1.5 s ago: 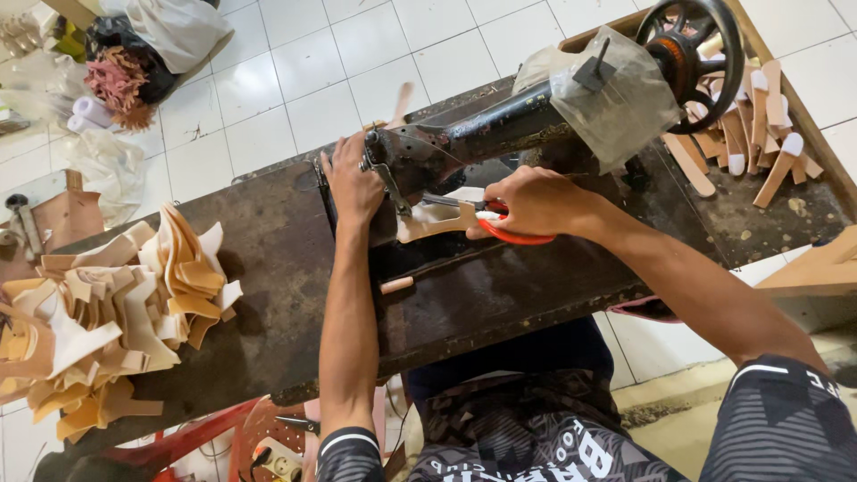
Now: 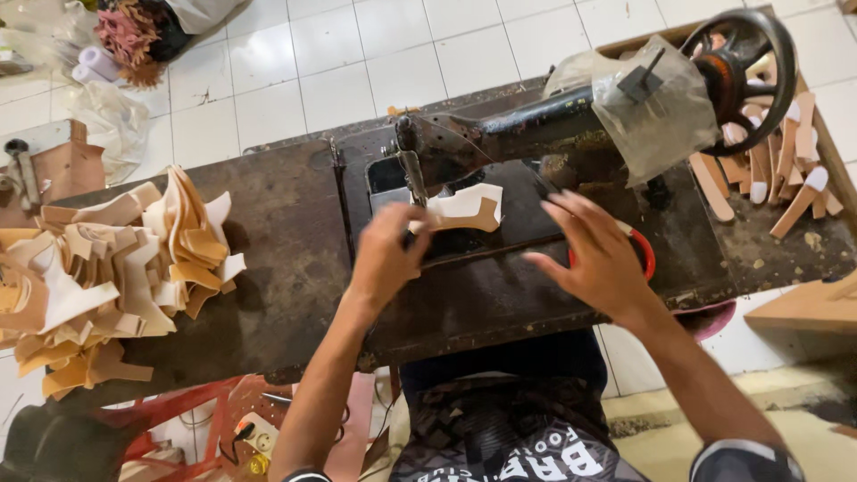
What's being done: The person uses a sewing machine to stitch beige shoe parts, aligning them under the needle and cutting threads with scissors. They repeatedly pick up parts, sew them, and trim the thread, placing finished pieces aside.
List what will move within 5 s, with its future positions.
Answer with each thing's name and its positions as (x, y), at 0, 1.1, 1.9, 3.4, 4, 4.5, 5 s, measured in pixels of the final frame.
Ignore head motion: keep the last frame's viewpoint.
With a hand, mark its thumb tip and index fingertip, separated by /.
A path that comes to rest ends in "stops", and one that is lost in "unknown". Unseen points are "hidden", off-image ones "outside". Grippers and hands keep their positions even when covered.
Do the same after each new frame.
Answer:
beige and white shoe upper piece: (463, 209) (454, 197) (456, 213) (446, 234) (443, 225) stops
left hand: (419, 219)/(412, 206) (468, 212)/(462, 201) (463, 239)/(463, 218) (428, 247)/(428, 232) (438, 257)/(434, 244) (434, 259)/(439, 238) (429, 261)/(442, 237)
right hand: (531, 255)/(548, 204) (466, 214)/(475, 200) (456, 175)/(457, 175) (465, 192)/(476, 198) (473, 256)/(466, 247) stops

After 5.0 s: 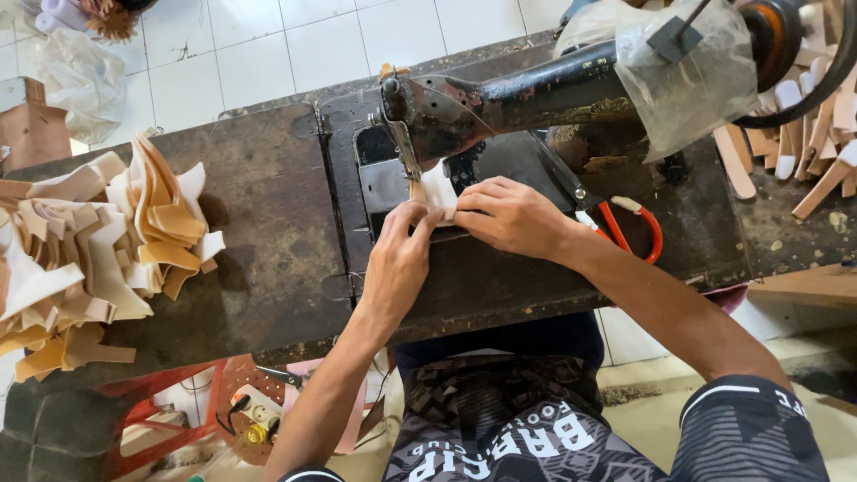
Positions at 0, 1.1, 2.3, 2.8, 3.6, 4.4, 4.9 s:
beige and white shoe upper piece: (434, 193) (435, 185) (431, 180) (378, 151) (382, 204) (369, 150) (367, 145)
black sewing machine handwheel: (783, 43) (783, 43) (783, 43) (783, 43) (783, 43) (784, 62) (779, 35)
left hand: (423, 237)/(437, 211) (410, 213)/(427, 195) (409, 191)/(406, 158) (409, 206)/(397, 187) (429, 205)/(400, 187) (407, 187)/(390, 177) (351, 155)/(330, 134)
right hand: (468, 228)/(458, 219) (468, 224)/(445, 209) (441, 151)/(432, 143) (443, 159)/(432, 152) (444, 157)/(433, 152) (788, 47)/(795, 30) (819, 37)/(841, 24)

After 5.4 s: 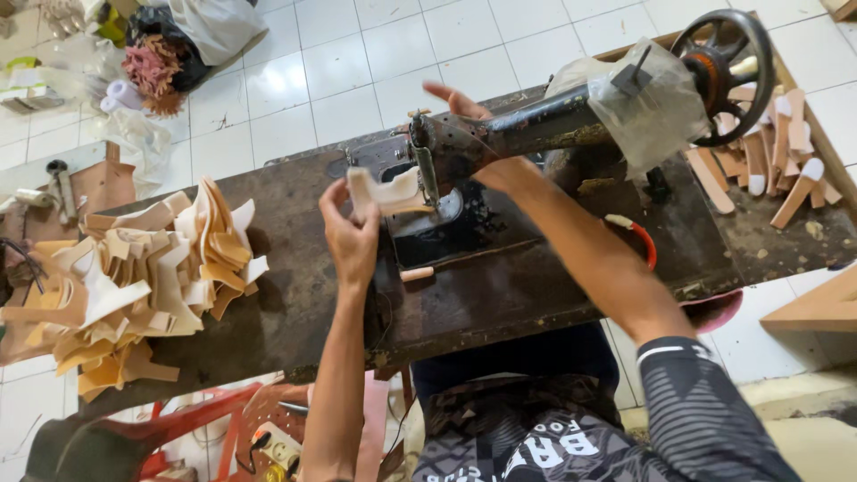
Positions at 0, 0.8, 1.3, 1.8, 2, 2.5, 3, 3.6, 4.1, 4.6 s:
beige and white shoe upper piece: (386, 194) (395, 226) (390, 225) (390, 224) (389, 226) (401, 226) (394, 219) stops
narrow beige strap: hidden hidden hidden hidden (808, 110) (808, 129) (555, 223) (511, 251) (480, 263) (472, 268)
small white backing tab: hidden hidden hidden hidden hidden hidden (552, 199) (499, 214) (506, 212) hidden
left hand: (376, 203)/(342, 181) (378, 238)/(363, 226) (370, 243)/(360, 230) (371, 237)/(361, 234) (370, 239)/(360, 235) (384, 240)/(376, 232) (559, 221)/(552, 208) (499, 229)/(498, 221) (477, 246)/(463, 237) (464, 244)/(461, 234)
right hand: (427, 143)/(419, 119) (771, 180)/(775, 159) (737, 203)/(745, 188) (747, 139)/(761, 127) (776, 107)/(793, 104) (783, 134)/(801, 113) (560, 231)/(568, 200) (512, 240)/(518, 226) (533, 220)/(533, 213) (615, 412)/(639, 412)

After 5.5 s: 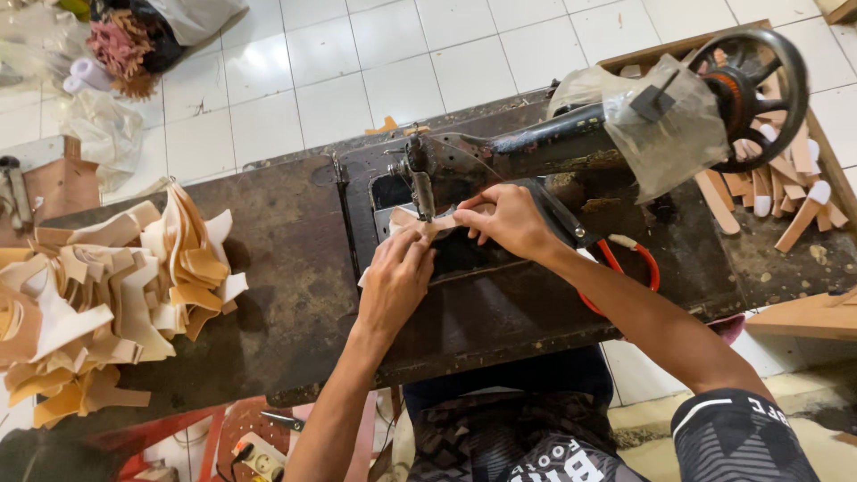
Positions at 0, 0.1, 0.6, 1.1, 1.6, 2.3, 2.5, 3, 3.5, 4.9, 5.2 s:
beige and white shoe upper piece: (398, 234) (397, 234) (395, 237) (395, 234) (395, 232) (392, 227) (392, 227) (393, 226) (393, 219) (461, 255) (460, 253)
left hand: (433, 253)/(427, 239) (432, 255)/(427, 242) (427, 258)/(431, 228) (425, 255)/(429, 224) (420, 253)/(426, 225) (420, 248)/(425, 230) (420, 244)/(423, 231) stops
right hand: (460, 216)/(464, 212) (458, 215)/(463, 212) (456, 217)/(463, 208) (765, 54)/(771, 31) (466, 192)/(466, 176) (461, 226)/(452, 218) (462, 224)/(452, 216) (462, 222)/(451, 215) (462, 218)/(475, 221) (455, 193)/(448, 174) (455, 194)/(447, 168)

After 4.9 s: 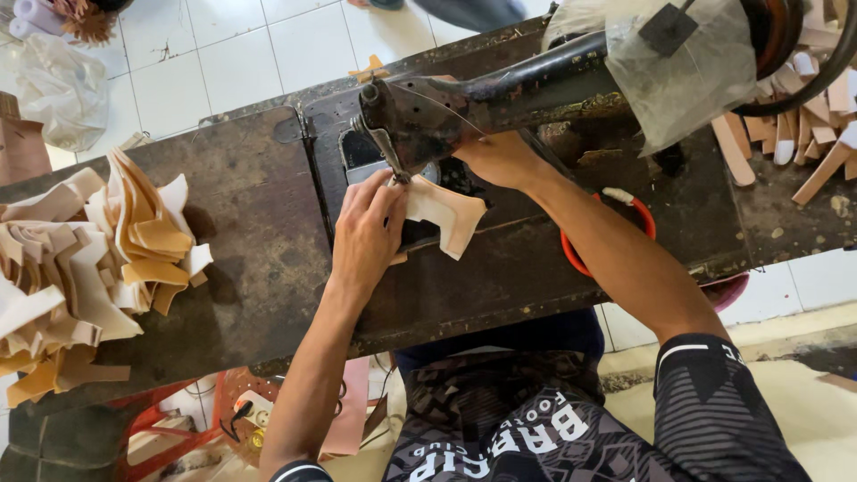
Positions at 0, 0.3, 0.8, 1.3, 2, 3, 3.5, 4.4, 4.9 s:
beige and white shoe upper piece: (443, 212) (443, 209) (445, 203) (430, 182) (429, 182) (428, 179) (359, 144) (349, 113) (347, 90)
narrow beige strap: hidden hidden (370, 184) (365, 187) (377, 189) (382, 187) (414, 220) (407, 198) (404, 184)
left hand: (403, 198)/(398, 188) (402, 196)/(396, 190) (404, 197)/(398, 190) (424, 210)/(413, 200) (393, 187)/(382, 181) (388, 185)/(385, 178) (410, 203)/(391, 174) (404, 208)/(391, 164) (402, 194)/(395, 162)
right hand: (435, 141)/(427, 119) (436, 142)/(425, 111) (435, 142)/(429, 121) (429, 144)/(416, 79) (447, 141)/(441, 139) (437, 138)/(431, 129) (439, 153)/(426, 144) (439, 206)/(422, 191) (437, 202)/(424, 188)

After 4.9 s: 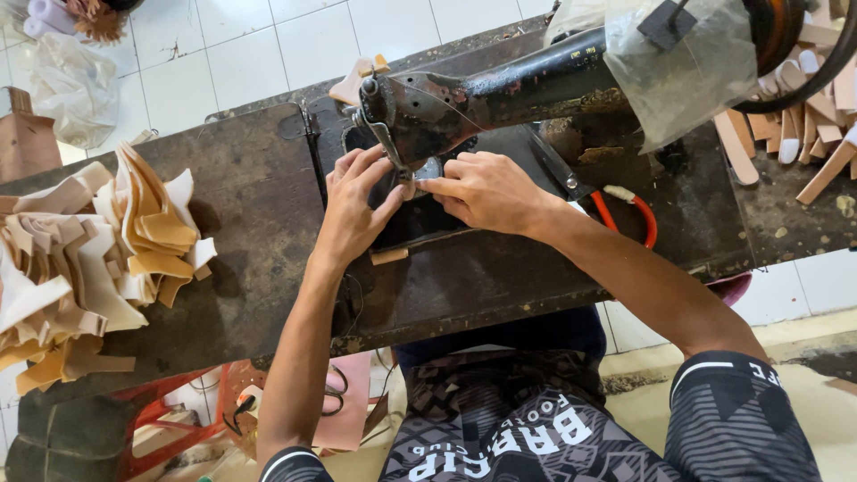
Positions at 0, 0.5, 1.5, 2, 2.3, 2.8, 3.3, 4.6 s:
beige and white shoe upper piece: (351, 87) (337, 89) (305, 215) (323, 255) (404, 299) (461, 274) (455, 266) (445, 212)
narrow beige strap: (406, 181) (401, 176) (379, 183) (396, 190) (401, 197) (410, 197) (409, 198) hidden
black sewing machine handwheel: (786, 25) (786, 25) (786, 25) (786, 25) (786, 25) (786, 25) (786, 25) (787, 48)
left hand: (404, 191)/(398, 159) (401, 186)/(401, 159) (400, 201)/(390, 176) (401, 208)/(393, 183) (402, 225)/(401, 191) (425, 217)/(414, 193) (417, 222)/(410, 189) (405, 187)/(382, 167)
right hand: (439, 199)/(426, 185) (442, 141)/(444, 144) (438, 151)/(430, 147) (443, 152)/(436, 154) (438, 152)/(428, 147) (434, 151)/(423, 138) (438, 204)/(421, 188) (771, 54)/(777, 46)

